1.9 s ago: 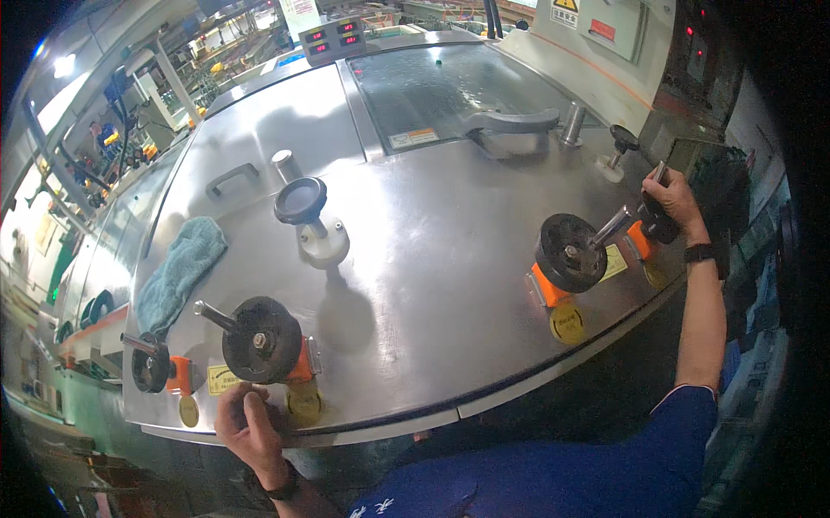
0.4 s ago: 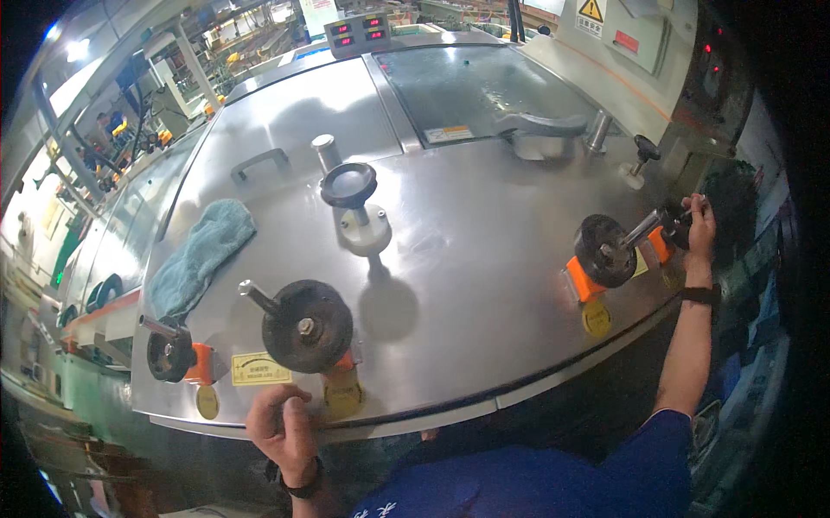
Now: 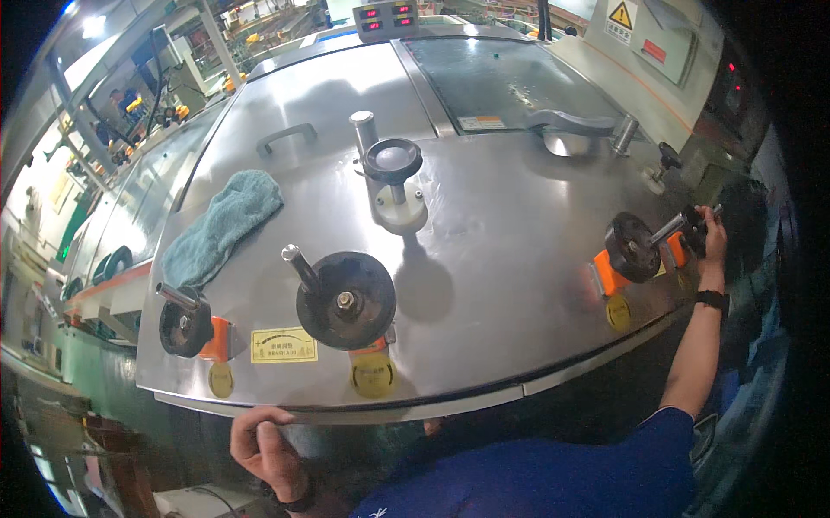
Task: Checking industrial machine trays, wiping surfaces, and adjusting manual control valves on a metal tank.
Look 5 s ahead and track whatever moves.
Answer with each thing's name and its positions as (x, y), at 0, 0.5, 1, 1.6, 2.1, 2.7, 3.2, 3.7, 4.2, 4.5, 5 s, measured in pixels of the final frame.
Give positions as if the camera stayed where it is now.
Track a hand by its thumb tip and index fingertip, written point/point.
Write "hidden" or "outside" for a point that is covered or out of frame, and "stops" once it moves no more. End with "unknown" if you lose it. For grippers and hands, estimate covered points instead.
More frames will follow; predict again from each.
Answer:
black handwheel with metal crank: (184, 324) (184, 324) (184, 324) (184, 324) (184, 330) (195, 323) (180, 322) (203, 323) (188, 327) stops
left hand: (263, 425)/(272, 417) (186, 423)/(191, 419) (127, 397)/(132, 393) (163, 361)/(153, 344) (165, 370)/(155, 350) (165, 374)/(156, 355) (159, 375)/(153, 357) (162, 375)/(155, 356) (158, 375)/(151, 357) (161, 377)/(155, 357) (157, 369)/(155, 354)
right hand: (709, 208)/(701, 205) (715, 221)/(708, 216) (695, 281)/(697, 268) (183, 334)/(181, 293) (127, 297)/(152, 306) (145, 264)/(170, 290) (136, 309)/(163, 327) (150, 263)/(175, 291) (135, 305)/(162, 316) (214, 234)/(248, 193) (269, 229)/(285, 245)

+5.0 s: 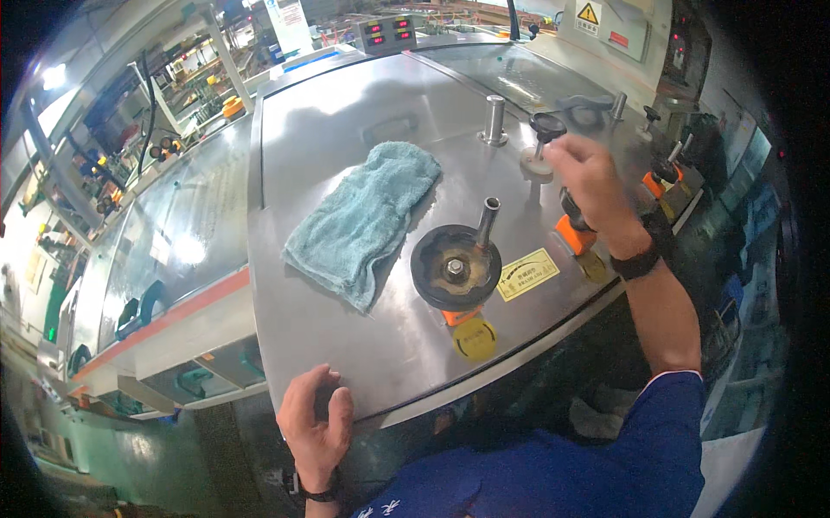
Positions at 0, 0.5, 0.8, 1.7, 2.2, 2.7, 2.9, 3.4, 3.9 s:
left hand: (340, 390)/(324, 372) (336, 396)/(320, 380) (335, 388)/(319, 374) (335, 383)/(318, 371) (336, 382)/(319, 371) (333, 391)/(315, 378) (348, 384)/(327, 370) (345, 393)/(329, 380) (404, 373)/(394, 363)
right hand: (547, 153)/(548, 169) (581, 173)/(591, 177) (580, 141)/(589, 154) (621, 159)/(619, 161) (576, 156)/(572, 147) (600, 182)/(601, 186) (591, 133)/(595, 142) (650, 130)/(635, 127) (666, 130)/(664, 126)

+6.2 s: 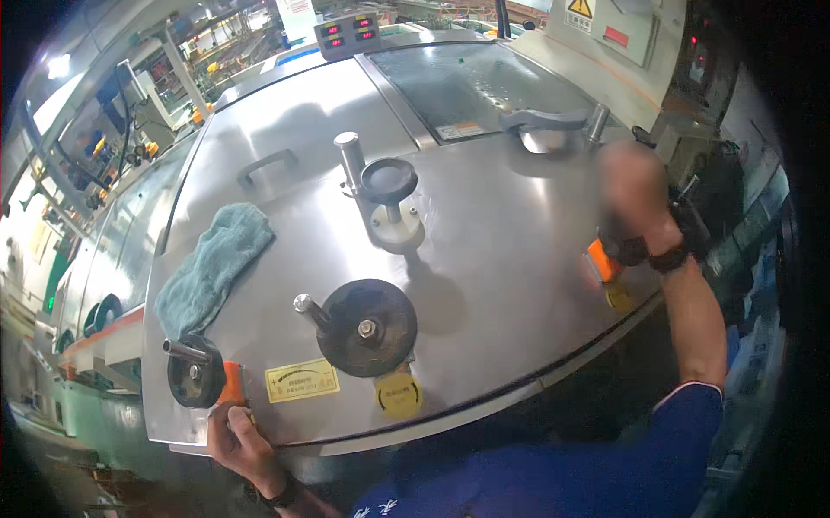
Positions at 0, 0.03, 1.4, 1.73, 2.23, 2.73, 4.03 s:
black handwheel with metal crank: (687, 220) (687, 220) (687, 220) (679, 217) (670, 215) (664, 212) (678, 206)
left hand: (229, 412)/(237, 407) (227, 414)/(236, 409) (213, 421)/(227, 419) (163, 400)/(154, 383) (160, 336)/(154, 326) (181, 366)/(171, 358) (304, 397)/(297, 387)
right hand: (621, 161)/(625, 183) (613, 167)/(619, 188) (629, 158)/(635, 179) (646, 171)/(638, 174) (672, 203)/(662, 199) (679, 179)/(672, 175) (694, 159)/(693, 151)

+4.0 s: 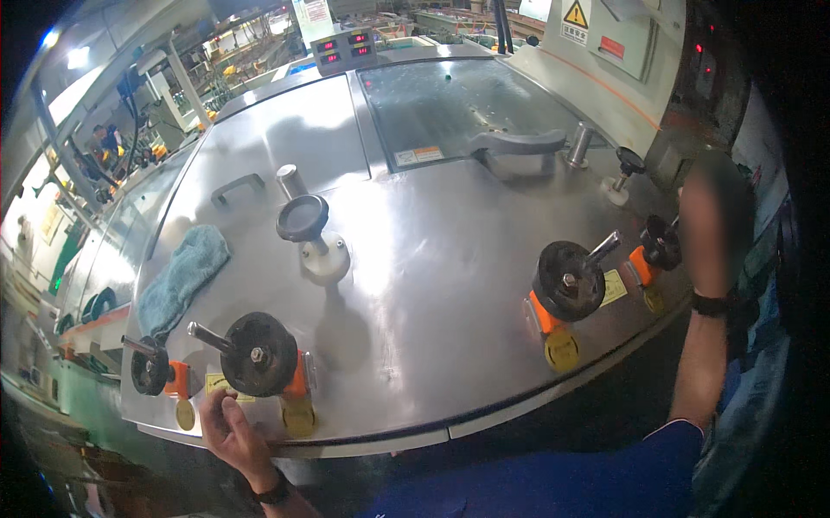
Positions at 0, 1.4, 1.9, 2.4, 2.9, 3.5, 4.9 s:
left hand: (226, 400)/(224, 391) (217, 406)/(220, 397) (220, 398)/(226, 397) (225, 400)/(236, 406) (219, 405)/(230, 409) (222, 398)/(234, 404) (201, 437)/(217, 438)
right hand: (687, 185)/(689, 176) (690, 175)/(689, 189) (671, 162)/(672, 180) (656, 167)/(655, 180) (693, 199)/(690, 216) (674, 162)/(672, 177) (664, 200)/(664, 186)

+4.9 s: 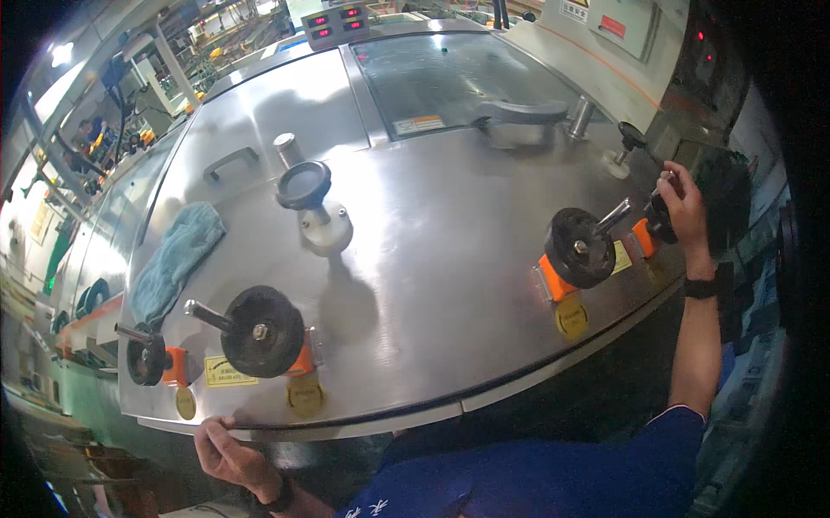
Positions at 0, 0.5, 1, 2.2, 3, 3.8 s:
left hand: (204, 426)/(221, 425) (159, 438)/(171, 437) (160, 436)/(173, 435) (179, 408)/(189, 405) (180, 410)/(187, 404) (180, 413)/(189, 411)
right hand: (666, 177)/(666, 163) (664, 178)/(671, 162) (657, 173)/(668, 161) (662, 175)/(665, 165) (668, 175)/(674, 174) (690, 185)/(700, 185)

